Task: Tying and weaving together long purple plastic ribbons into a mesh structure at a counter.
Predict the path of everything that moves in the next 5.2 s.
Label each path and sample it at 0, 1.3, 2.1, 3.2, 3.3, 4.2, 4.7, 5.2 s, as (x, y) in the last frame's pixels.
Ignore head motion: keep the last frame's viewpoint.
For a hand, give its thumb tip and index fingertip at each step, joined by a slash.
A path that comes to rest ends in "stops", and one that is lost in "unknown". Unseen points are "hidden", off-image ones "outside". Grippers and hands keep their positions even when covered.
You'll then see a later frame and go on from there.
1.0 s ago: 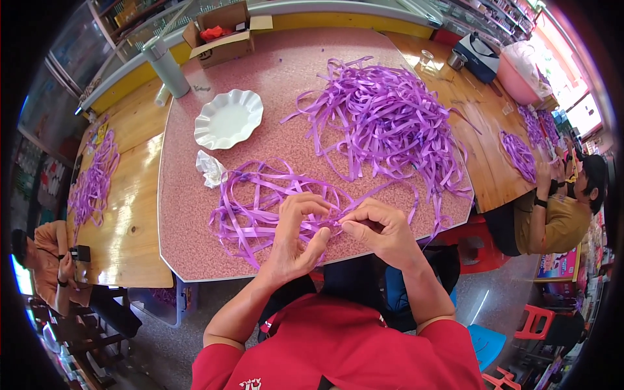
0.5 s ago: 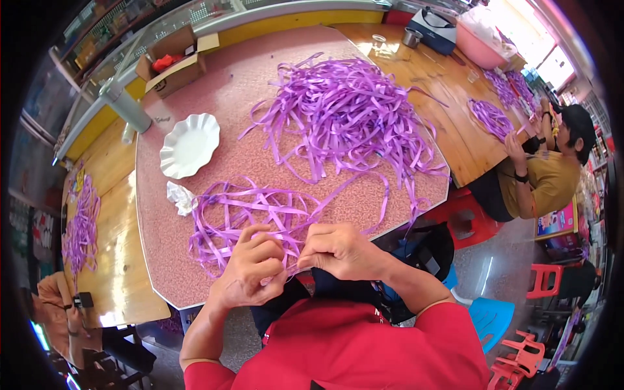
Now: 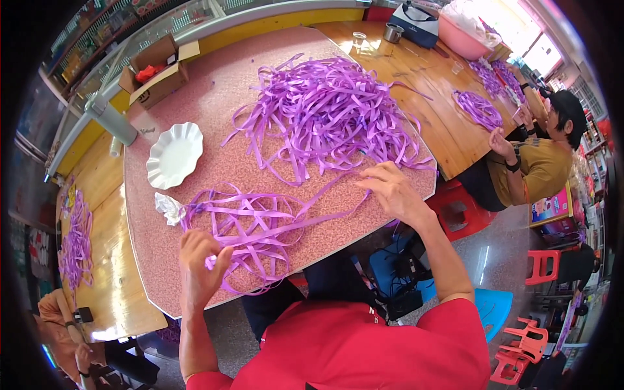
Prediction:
long purple ribbon strand: (317, 220) (283, 223) (283, 245) (270, 211) (267, 214) (302, 194) (296, 214) (277, 237)
left hand: (225, 248)/(218, 253) (290, 296)/(302, 286) (257, 247)/(259, 275) (213, 249)/(223, 253) (314, 271)/(321, 245) (204, 206)/(219, 189) (175, 225)/(186, 210) (289, 241)/(299, 236)
right hand: (372, 192)/(361, 184) (306, 220)/(292, 208) (317, 236)/(306, 227) (372, 200)/(367, 188) (367, 207)/(362, 197) (430, 180)/(425, 167) (470, 177)/(467, 166) (292, 237)/(278, 225)

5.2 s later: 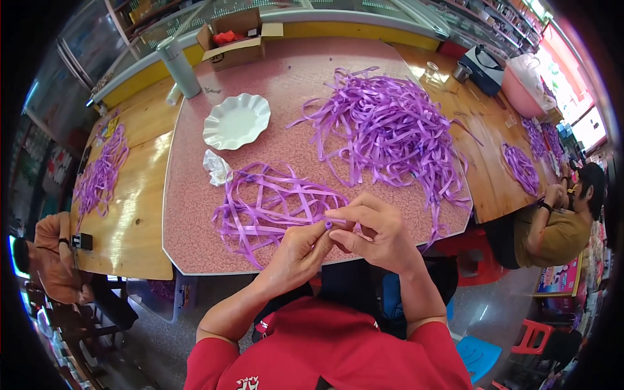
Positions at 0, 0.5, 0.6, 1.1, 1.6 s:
long purple ribbon strand: (327, 225) (338, 217) (339, 217) (343, 221) (342, 224)
left hand: (335, 232)/(343, 231) (337, 225)/(339, 218) (335, 224)/(338, 218) (338, 228)/(343, 218) (339, 231)/(339, 224)
right hand: (342, 229)/(334, 213) (347, 219)/(342, 210) (349, 216)/(343, 209) (356, 222)/(354, 212) (353, 227)/(351, 219)

